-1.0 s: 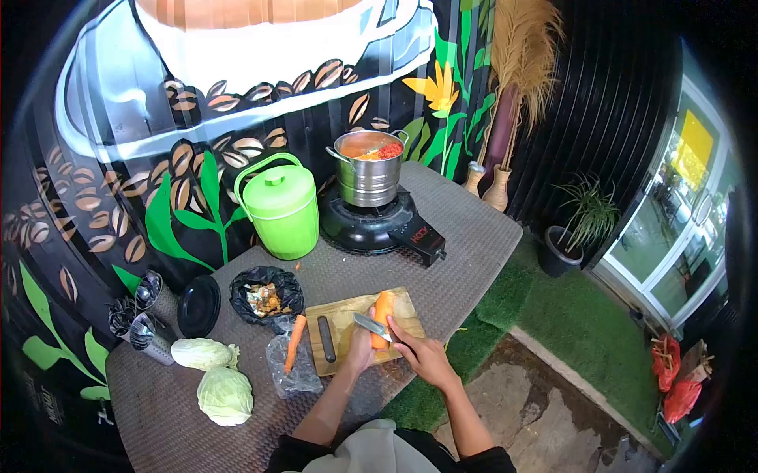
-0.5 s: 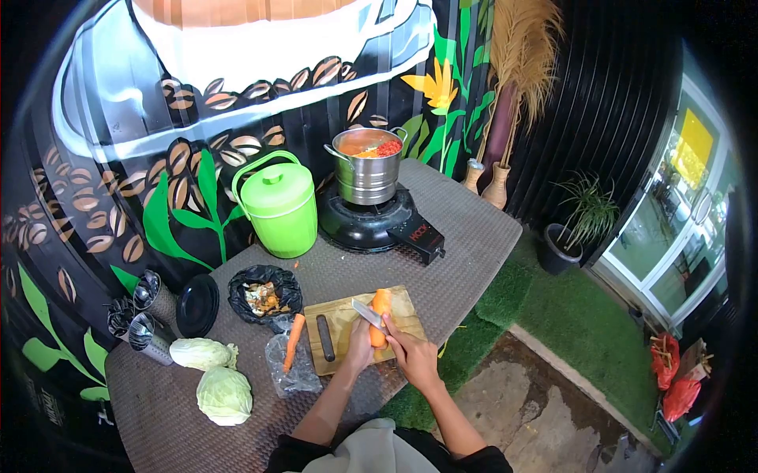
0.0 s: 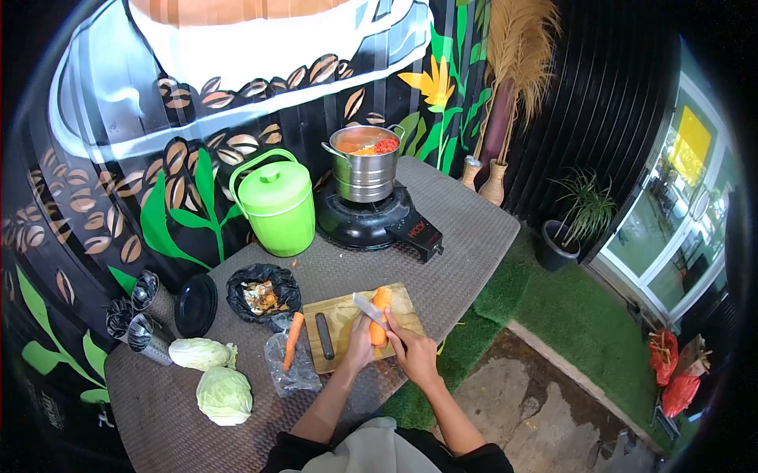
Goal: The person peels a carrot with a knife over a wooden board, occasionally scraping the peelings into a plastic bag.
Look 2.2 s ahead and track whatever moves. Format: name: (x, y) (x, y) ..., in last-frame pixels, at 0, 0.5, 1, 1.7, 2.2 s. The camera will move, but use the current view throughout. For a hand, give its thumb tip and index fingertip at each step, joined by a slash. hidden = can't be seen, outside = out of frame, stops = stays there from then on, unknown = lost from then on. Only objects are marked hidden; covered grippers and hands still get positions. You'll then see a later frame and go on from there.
right hand: (388, 336)/(389, 312) (389, 338)/(388, 310) (395, 322)/(394, 298) (390, 330)/(388, 305) (389, 328)/(388, 304)

